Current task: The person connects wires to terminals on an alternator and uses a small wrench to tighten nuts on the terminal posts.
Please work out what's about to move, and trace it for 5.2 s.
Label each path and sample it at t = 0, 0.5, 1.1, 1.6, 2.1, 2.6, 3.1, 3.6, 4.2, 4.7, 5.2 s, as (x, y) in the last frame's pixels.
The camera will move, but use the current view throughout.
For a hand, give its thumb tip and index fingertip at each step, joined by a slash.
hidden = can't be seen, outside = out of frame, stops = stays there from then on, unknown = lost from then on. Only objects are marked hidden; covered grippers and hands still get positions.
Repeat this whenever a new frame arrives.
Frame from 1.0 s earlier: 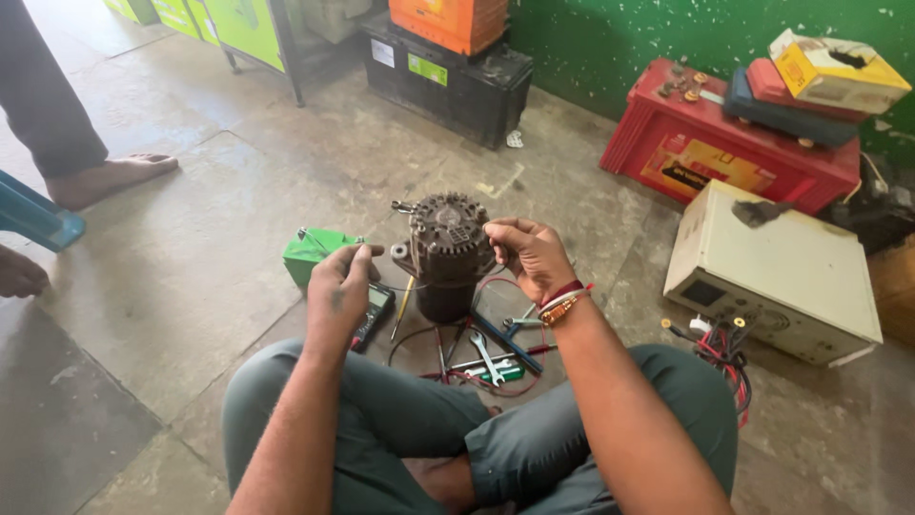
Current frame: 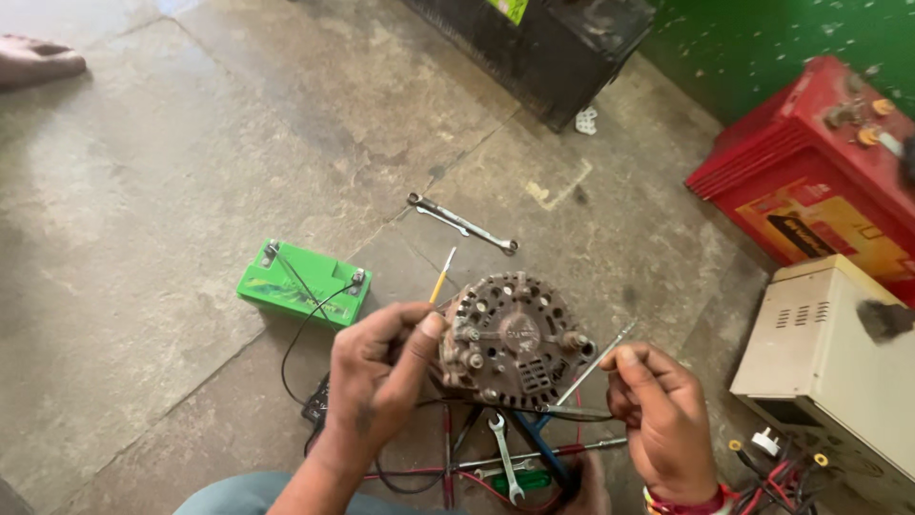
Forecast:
black battery wire: (565, 415) (592, 426) (595, 411) (596, 406) stops
thin black battery wire: (312, 298) (308, 295) (315, 285) (308, 286) (333, 288) (305, 269) (319, 282) (313, 281) (307, 284) stops
left hand: (432, 322)/(439, 323) (404, 327)/(417, 348) (441, 398)/(426, 395) (480, 445)/(476, 438) (483, 412)/(496, 397) (412, 311)/(403, 296) (452, 367)/(455, 373) (437, 345)/(453, 321) (421, 318)/(441, 324) (387, 306)/(426, 310) (417, 339)/(445, 357)
right hand: (629, 357)/(610, 365) (651, 356)/(622, 355) (670, 342)/(639, 342) (659, 340)/(633, 338) (659, 343)/(636, 341) (655, 340)/(632, 336) (650, 340)/(627, 339) (647, 341)/(626, 340) stops

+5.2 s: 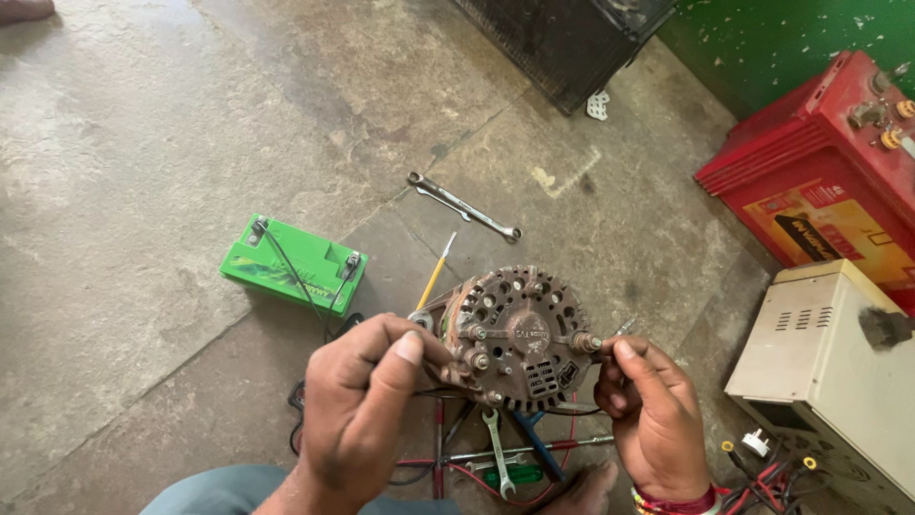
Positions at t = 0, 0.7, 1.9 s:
left hand: (409, 342)/(436, 360) (433, 353)/(455, 346) (395, 305)/(418, 320)

